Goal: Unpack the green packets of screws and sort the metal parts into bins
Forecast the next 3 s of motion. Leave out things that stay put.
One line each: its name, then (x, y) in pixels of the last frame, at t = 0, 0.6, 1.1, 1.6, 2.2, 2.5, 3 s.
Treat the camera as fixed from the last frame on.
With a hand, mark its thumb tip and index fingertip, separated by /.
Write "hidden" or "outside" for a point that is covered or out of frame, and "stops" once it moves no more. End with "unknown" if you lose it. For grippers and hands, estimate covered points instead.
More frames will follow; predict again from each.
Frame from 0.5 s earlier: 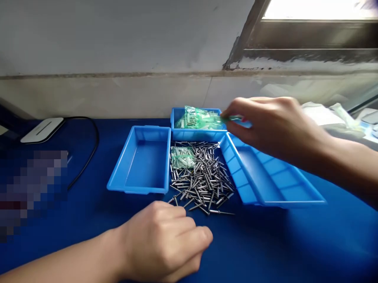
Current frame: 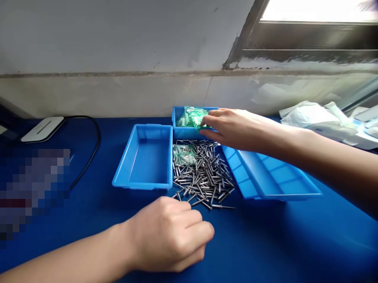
green plastic packet of metal parts: (202, 123) (196, 115) stops
pale green plastic packet of metal parts: (185, 154) (185, 154) (186, 150) (238, 232) (227, 240) (228, 237) (229, 231)
left hand: (203, 225)/(198, 239) (204, 218)/(199, 237) (205, 219)/(199, 236) (229, 254)/(205, 237) (214, 226)/(197, 243) (205, 226)/(197, 246) (203, 224)/(198, 246)
right hand: (198, 137)/(200, 130) (189, 130)/(199, 128) (184, 156)/(180, 142) (213, 247)/(210, 215) (202, 263)/(206, 228) (210, 232)/(210, 243) (215, 231)/(215, 246)

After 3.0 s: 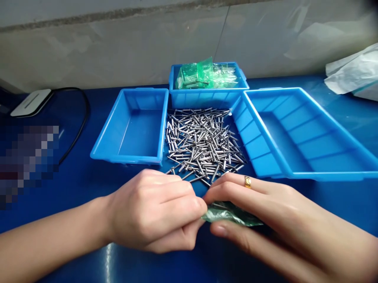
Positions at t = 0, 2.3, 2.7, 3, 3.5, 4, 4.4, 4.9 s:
pale green plastic packet of metal parts: (228, 214) (229, 219) (220, 213) (221, 211) (218, 210) (215, 208) stops
left hand: (197, 203)/(191, 225) (206, 202)/(193, 218) (207, 200)/(190, 221) (209, 200)/(192, 222) (212, 201)/(191, 218) (218, 208)/(189, 217) (212, 202)/(187, 218) (207, 196)/(188, 217)

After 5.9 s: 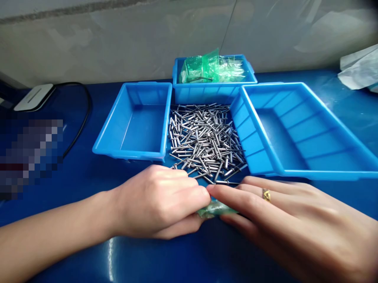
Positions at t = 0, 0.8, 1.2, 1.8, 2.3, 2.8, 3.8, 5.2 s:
pale green plastic packet of metal parts: (216, 209) (218, 207) (220, 206) (221, 204) (220, 204) (220, 202) (222, 202) (240, 206)
left hand: (213, 196)/(188, 216) (212, 197)/(190, 216) (216, 197)/(192, 211) (220, 196)/(190, 213) (220, 199)/(191, 212) (218, 198)/(195, 207) (218, 197)/(191, 211) (202, 198)/(216, 205)
right hand: (234, 202)/(202, 205) (232, 198)/(201, 199) (232, 199)/(200, 195) (237, 198)/(198, 189) (236, 205)/(201, 198) (239, 195)/(200, 191) (241, 202)/(199, 190) (230, 208)/(207, 203)

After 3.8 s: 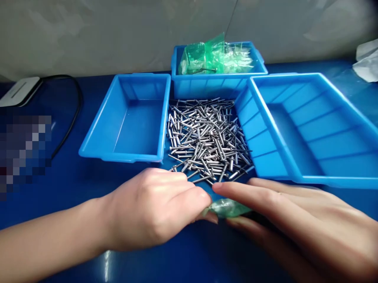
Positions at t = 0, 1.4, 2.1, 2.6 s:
left hand: (223, 206)/(192, 217) (205, 207)/(222, 217) (221, 220)/(204, 227) (227, 243)/(219, 229)
right hand: (246, 207)/(200, 195) (235, 216)/(210, 213) (224, 219)/(237, 193) (208, 232)/(204, 188)

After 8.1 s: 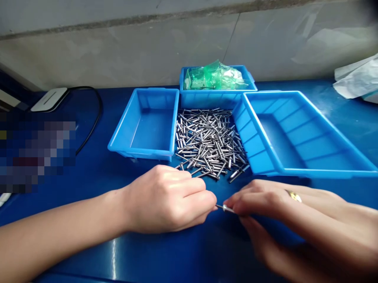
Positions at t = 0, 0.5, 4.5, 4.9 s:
silver metal rivet: (225, 208) (223, 197) hidden (218, 207)
left hand: (217, 193)/(198, 204) (217, 192)/(198, 203) (244, 215)/(214, 225) (222, 205)/(196, 215)
right hand: (225, 234)/(229, 223) (236, 192)/(239, 215) unknown

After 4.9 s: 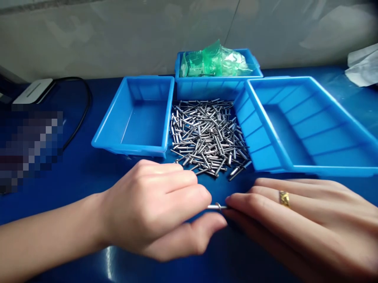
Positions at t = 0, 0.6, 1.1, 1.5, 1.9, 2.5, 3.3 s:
silver metal rivet: (217, 207) (218, 191) (215, 216) (216, 199) (221, 195) (231, 200) (214, 198)
left hand: (222, 206)/(193, 216) (219, 186)/(208, 200) (221, 194)/(218, 213) (223, 194)/(200, 203) (202, 183)/(198, 210) (212, 189)/(194, 209) (209, 189)/(206, 207)
right hand: (239, 200)/(255, 241) (215, 231)/(223, 220) (233, 199)/(223, 208) (233, 202)/(246, 236) (234, 189)/(237, 219) (228, 213)/(240, 218) (242, 209)/(242, 228)

